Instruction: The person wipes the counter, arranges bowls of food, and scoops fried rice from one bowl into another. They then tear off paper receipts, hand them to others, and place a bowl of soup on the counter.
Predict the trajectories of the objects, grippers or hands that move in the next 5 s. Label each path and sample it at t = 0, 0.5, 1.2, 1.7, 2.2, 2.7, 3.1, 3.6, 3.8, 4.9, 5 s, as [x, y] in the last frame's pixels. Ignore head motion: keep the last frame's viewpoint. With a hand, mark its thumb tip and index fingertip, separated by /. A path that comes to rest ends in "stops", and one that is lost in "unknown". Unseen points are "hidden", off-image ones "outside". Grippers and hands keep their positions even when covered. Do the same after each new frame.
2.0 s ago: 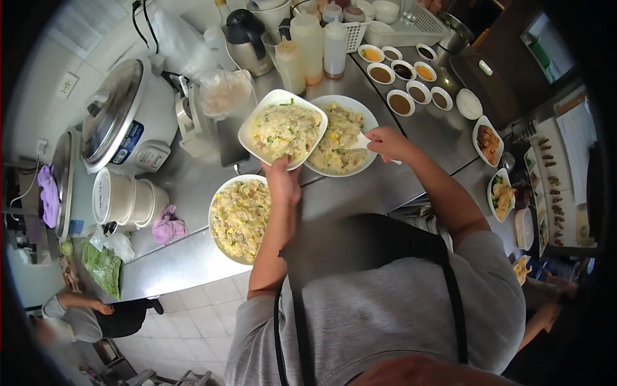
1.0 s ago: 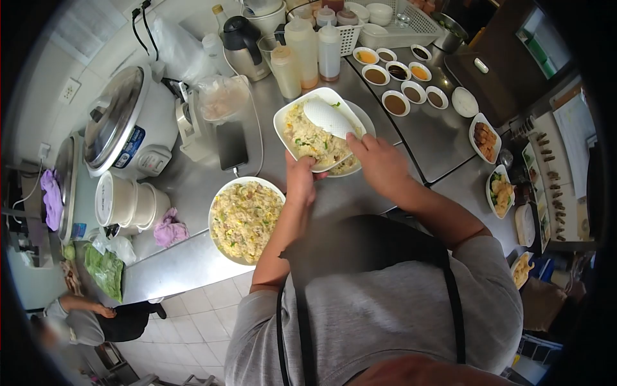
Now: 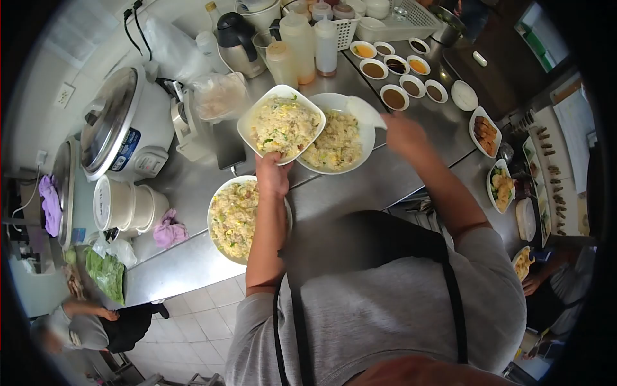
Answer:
square white bowl of fried rice: [281, 125] [274, 126] [319, 125] [315, 122] [307, 119] [293, 120] [301, 124] [390, 127] [421, 133] [445, 131] [452, 131]
white plastic rice paddle: [367, 114] [367, 138] [333, 111] [334, 100] [338, 95] [348, 95] [351, 113] [354, 131] stops
left hand: [279, 156]/[267, 136] [273, 157]/[261, 139] [306, 152]/[300, 132] [294, 143]/[297, 131] [295, 144]/[291, 129] [294, 153]/[282, 133] [301, 159]/[295, 139] [388, 149]/[391, 141] [427, 150]/[426, 145] [440, 146]/[437, 154] [442, 153]/[437, 157]
right hand: [388, 131]/[381, 123] [379, 143]/[370, 136] [377, 135]/[356, 121] [380, 112]/[360, 107] [381, 118]/[363, 105] [373, 127]/[362, 105] [352, 104]/[344, 98] [474, 153]/[472, 146] [480, 167]/[476, 163] [478, 152]/[473, 157] [474, 151]/[470, 157]

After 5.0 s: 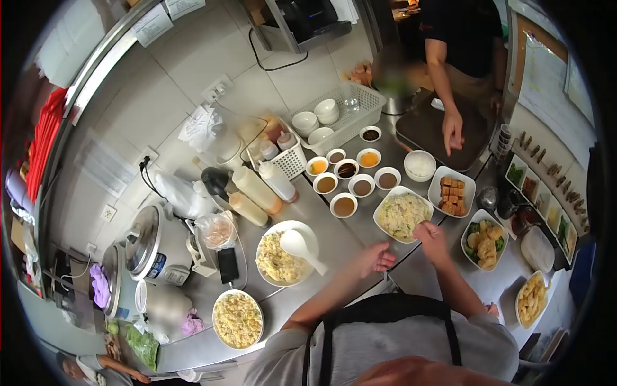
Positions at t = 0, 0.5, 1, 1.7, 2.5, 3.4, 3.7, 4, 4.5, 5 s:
square white bowl of fried rice: [403, 214] [403, 215] [403, 215] [403, 215] [402, 212] [462, 116] stops
white dish of fried food and broccoli: [484, 240] [484, 240] [484, 240] [484, 240] [484, 240] [484, 240] [484, 241] [475, 232] [473, 229] [460, 212]
left hand: [387, 245]/[391, 247] [368, 302]/[377, 294] [342, 319]/[351, 309] [292, 333]/[306, 325] [333, 293]/[337, 285] [251, 39]/[246, 41] [228, 4]/[219, 9] [225, 4]/[212, 6] outside [229, 13]/[227, 14]
right hand: [416, 231]/[415, 239] [387, 289]/[393, 290] [371, 315]/[367, 315] [368, 333]/[374, 332] [407, 238]/[410, 230] [509, 249]/[510, 243] [500, 258]/[496, 253] [490, 252]/[489, 244] [487, 250]/[488, 239] [473, 231]/[475, 224]

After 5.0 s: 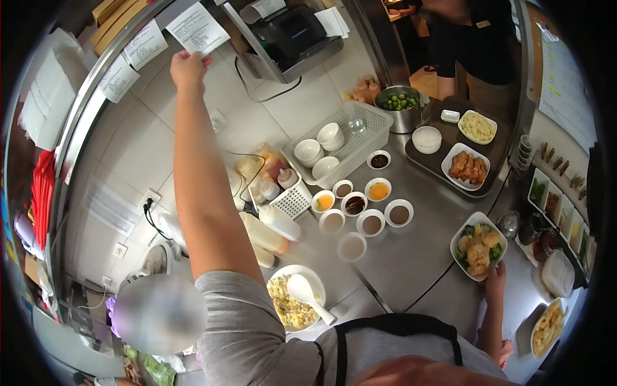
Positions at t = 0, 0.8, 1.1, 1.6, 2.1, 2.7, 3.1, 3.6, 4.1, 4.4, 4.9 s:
printed paper order receipt: [198, 30] [281, 103] [342, 126] [434, 237] [424, 252] [425, 251] [424, 252] [425, 252] [435, 260] [368, 131] [196, 10]
white dish of fried food and broccoli: [478, 246] [479, 250] [505, 268] stops
left hand: [196, 51]/[195, 51] [275, 132]/[269, 128] [330, 153]/[325, 146] [420, 247]/[419, 239] [419, 267]/[418, 247] unknown
right hand: [492, 265]/[494, 257] [497, 268]/[496, 256] [525, 282]/[524, 274] [440, 245]/[449, 223] [438, 254]/[434, 246] [440, 255]/[435, 255] [443, 254]/[440, 255] [463, 253]/[459, 251] stops

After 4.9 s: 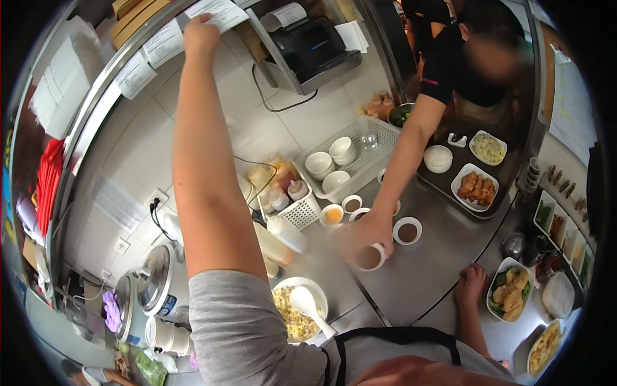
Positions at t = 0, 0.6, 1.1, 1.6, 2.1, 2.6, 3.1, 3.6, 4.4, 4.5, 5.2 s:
white plastic rice paddle: [309, 308] [309, 308] [309, 308] [309, 308] [309, 308] [309, 308] [305, 303] [266, 321] [271, 305] [274, 301] [275, 311]
left hand: [204, 29]/[206, 17] [200, 38]/[172, 26] [262, 92]/[240, 60] [201, 338]/[184, 316] [187, 372]/[177, 357] [225, 381]/[231, 376] [222, 365]/[221, 355] [215, 361]/[217, 350] [220, 359]/[212, 352] [239, 357]/[234, 347] [274, 322]/[267, 318]
right hand: [466, 279]/[466, 274] [466, 279]/[465, 274] [465, 279]/[465, 273] [462, 278]/[464, 273] [460, 280]/[459, 277] [304, 366]/[307, 364] [318, 315]/[319, 305] [284, 331]/[277, 320] [283, 304]/[280, 300] [287, 301]/[283, 297] [289, 308]/[281, 306]

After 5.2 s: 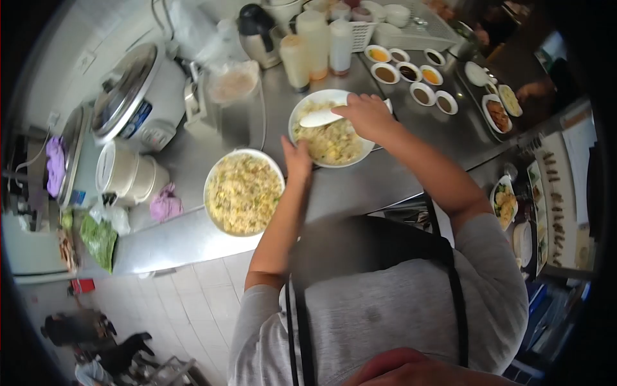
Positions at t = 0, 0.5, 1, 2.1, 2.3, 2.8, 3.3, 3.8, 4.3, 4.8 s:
white plastic rice paddle: [326, 117] [354, 102] [354, 121] [243, 166] [254, 172] [292, 166] [310, 154] [301, 163] [302, 168] [299, 190]
round white bowl partly filled with fried rice: [332, 128] [334, 128] [324, 134] [187, 169] stops
round white bowl full of fried rice: [245, 192] [245, 192] [245, 192] [245, 192] [245, 192] [278, 198] [298, 188] [309, 183] [315, 186] [316, 185]
left hand: [299, 140]/[282, 137] [315, 155]/[320, 156] [305, 166]/[308, 157] [183, 203]/[188, 196] [187, 200]/[194, 195] [243, 212]/[242, 200] [255, 183]/[259, 175] [266, 171]/[268, 165] [274, 165]/[277, 160] [276, 163]/[282, 160]
right hand: [351, 116]/[335, 112] [364, 114]/[359, 109] [373, 137]/[363, 121] [272, 174]/[256, 164] [280, 179]/[263, 167] [320, 181]/[304, 166] [336, 171]/[322, 154] [333, 175]/[316, 157] [326, 174]/[311, 164] [327, 190]/[308, 184]

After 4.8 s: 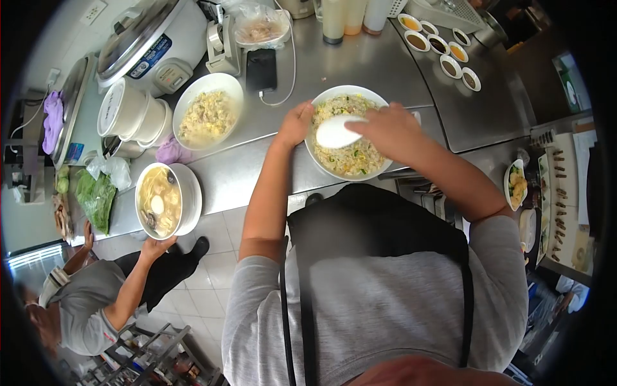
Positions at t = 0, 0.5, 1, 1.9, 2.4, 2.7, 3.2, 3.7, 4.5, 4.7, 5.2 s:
white plastic rice paddle: [343, 130] [363, 123] [376, 127] [394, 96] [399, 97] [408, 110] [422, 113] [309, 62] [201, 115] [203, 114] hidden
round white bowl full of fried rice: [350, 133] [352, 133] [353, 133] [368, 118] [368, 112] [380, 121] [380, 122] [385, 119] stops
left hand: [310, 105]/[314, 106] [313, 106]/[314, 104] [313, 106]/[313, 104] [346, 77]/[341, 79] [326, 89]/[326, 93] [347, 128]/[345, 130] [349, 121]/[340, 125] [316, 122]/[321, 120] [212, 149]/[197, 143] [206, 153]/[183, 143] [257, 31]/[255, 25]
right hand: [374, 132]/[353, 125] [399, 128]/[375, 117] [411, 140]/[390, 125] [421, 117]/[407, 98] [419, 120]/[411, 101] [428, 138]/[422, 116] [432, 140]/[432, 118] [326, 105]/[333, 73] [323, 76]/[321, 76] [359, 60]/[359, 63] [439, 95]/[436, 96]

